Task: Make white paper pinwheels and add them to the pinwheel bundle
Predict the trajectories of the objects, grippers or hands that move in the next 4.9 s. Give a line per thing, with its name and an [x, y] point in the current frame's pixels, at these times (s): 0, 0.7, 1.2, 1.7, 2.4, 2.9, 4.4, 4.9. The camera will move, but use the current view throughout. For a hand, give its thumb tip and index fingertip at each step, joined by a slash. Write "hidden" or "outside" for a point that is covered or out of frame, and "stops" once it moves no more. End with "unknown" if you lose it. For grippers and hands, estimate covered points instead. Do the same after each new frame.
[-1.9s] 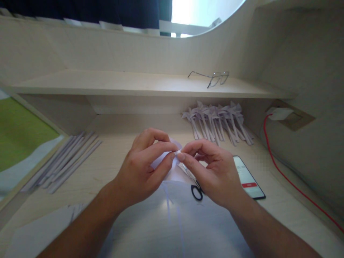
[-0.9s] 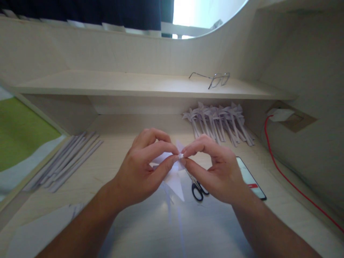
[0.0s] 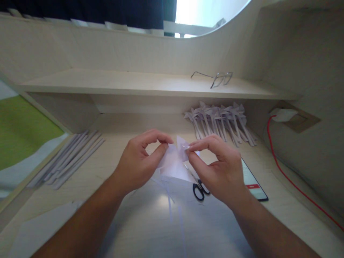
left hand: [168, 145]/[174, 145] [171, 152]/[180, 151] [171, 154]/[181, 154] [170, 156]/[175, 155] [171, 160]/[180, 161] [171, 159]/[174, 158] [172, 158]/[176, 160] [170, 156]/[175, 159]
right hand: [193, 153]/[189, 154] [190, 159]/[185, 159] [189, 159]/[185, 161] [189, 160]/[184, 162] [187, 161]/[183, 164] [185, 163]/[186, 164] [187, 162]/[183, 165] [185, 159]/[184, 158]

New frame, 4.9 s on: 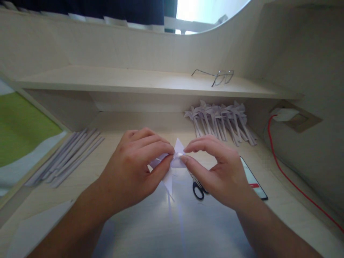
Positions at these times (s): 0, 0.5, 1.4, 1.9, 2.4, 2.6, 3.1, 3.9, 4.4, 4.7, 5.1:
white paper pinwheel head: [175, 159] [176, 161] [175, 168] [174, 171] [175, 165] [173, 158] [180, 156] [180, 164] stops
left hand: [170, 155]/[174, 158] [172, 158]/[176, 159] [170, 156]/[170, 156] [171, 158]/[169, 156] [171, 156]/[170, 135] [168, 150]/[166, 140] [172, 156]/[181, 156] [175, 160]/[182, 159] [173, 162]/[181, 163] [174, 162]/[181, 163] [177, 162]/[174, 163]
right hand: [185, 158]/[184, 157] [184, 160]/[183, 164] [184, 166]/[187, 172] [184, 168]/[189, 176] [185, 166]/[193, 175] [187, 162]/[194, 170] [191, 156]/[195, 162] [190, 164]/[189, 163] [190, 165]/[191, 165] stops

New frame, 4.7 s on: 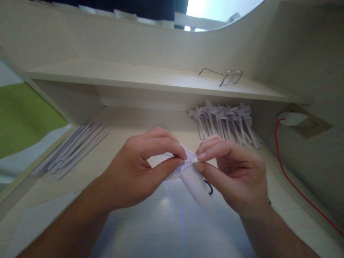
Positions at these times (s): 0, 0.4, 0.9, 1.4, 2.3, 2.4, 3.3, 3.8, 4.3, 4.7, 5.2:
white paper pinwheel head: [188, 164] [189, 165] [186, 162] [185, 162] [182, 164] [183, 164] [182, 158] [185, 150] [192, 144] [188, 144] [186, 147]
left hand: [181, 160]/[189, 162] [184, 161]/[182, 162] [180, 156]/[186, 158] [177, 155]/[185, 159] [175, 158]/[182, 162] [175, 158]/[182, 162] [177, 151]/[182, 146] [182, 154]/[182, 139] [197, 160]/[207, 158] [194, 153]/[202, 148] [188, 156]/[201, 153]
right hand: [198, 163]/[201, 163] [197, 164]/[201, 164] [194, 163]/[196, 162] [194, 163]/[195, 161] [191, 165]/[191, 167] [191, 164]/[192, 166] [191, 161]/[190, 162] [196, 158]/[195, 158] [206, 152]/[211, 150] [202, 150]/[199, 147] [200, 153]/[194, 154]

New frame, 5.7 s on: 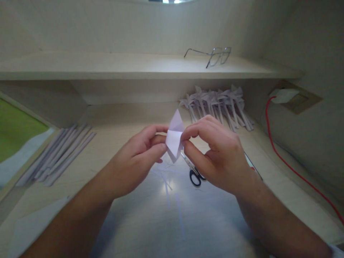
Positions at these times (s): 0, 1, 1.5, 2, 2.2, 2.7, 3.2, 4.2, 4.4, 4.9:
white paper pinwheel head: [174, 138] [175, 135] [175, 134] [173, 136] [173, 136] [180, 135] [186, 136] [183, 135] [184, 134] [183, 139]
left hand: [171, 145]/[178, 134] [174, 134]/[179, 136] [174, 134]/[181, 133] [170, 134]/[179, 132] [169, 132]/[174, 129] [174, 135]/[172, 129] [175, 143]/[179, 130] [173, 146]/[176, 145] [175, 147]/[179, 141] [170, 149]/[174, 139]
right hand: [187, 140]/[182, 144] [184, 137]/[180, 141] [185, 136]/[180, 139] [183, 139]/[179, 142] [183, 139]/[178, 143] [185, 138]/[186, 134] [186, 141]/[184, 130] [184, 137]/[179, 131] [187, 137]/[182, 130] [183, 147]/[183, 134]

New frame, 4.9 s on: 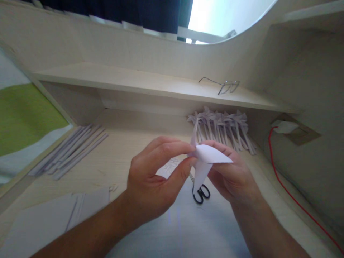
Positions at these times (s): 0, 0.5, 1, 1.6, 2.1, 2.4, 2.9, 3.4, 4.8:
white paper pinwheel head: [203, 154] [205, 157] [202, 158] [201, 156] [199, 157] [195, 151] [198, 150] [199, 146] [195, 143]
left hand: [190, 161]/[199, 153] [191, 161]/[201, 151] [191, 154]/[195, 152] [188, 157]/[202, 153] [186, 156]/[197, 150] [185, 150]/[193, 145] [186, 151]/[193, 143] [198, 159]/[194, 141] [190, 151]/[194, 139]
right hand: [204, 161]/[201, 149] [202, 157]/[201, 152] [200, 162]/[198, 153] [202, 158]/[197, 151] [199, 160]/[198, 152] [195, 154]/[195, 154] [198, 155]/[198, 148] [197, 153]/[197, 147] [202, 154]/[195, 154]

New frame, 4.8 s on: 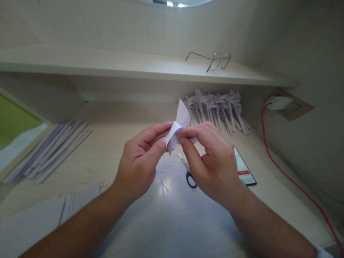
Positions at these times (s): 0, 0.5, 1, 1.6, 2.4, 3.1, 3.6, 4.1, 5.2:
white paper pinwheel head: [177, 129] [180, 132] [180, 136] [184, 141] [185, 142] [180, 143] [181, 141] [174, 147] outside
left hand: [172, 138]/[176, 125] [173, 140]/[176, 127] [167, 142]/[177, 134] [172, 150]/[183, 139] [172, 152]/[181, 144] [173, 145]/[177, 141] [173, 145]/[176, 139] [165, 150]/[172, 148] unknown
right hand: [186, 140]/[177, 141] [188, 139]/[180, 141] [183, 140]/[183, 136] [184, 143]/[186, 136] [181, 150]/[184, 138] [177, 147]/[181, 143] [178, 144]/[185, 142] [172, 154]/[179, 146] outside/[161, 257]

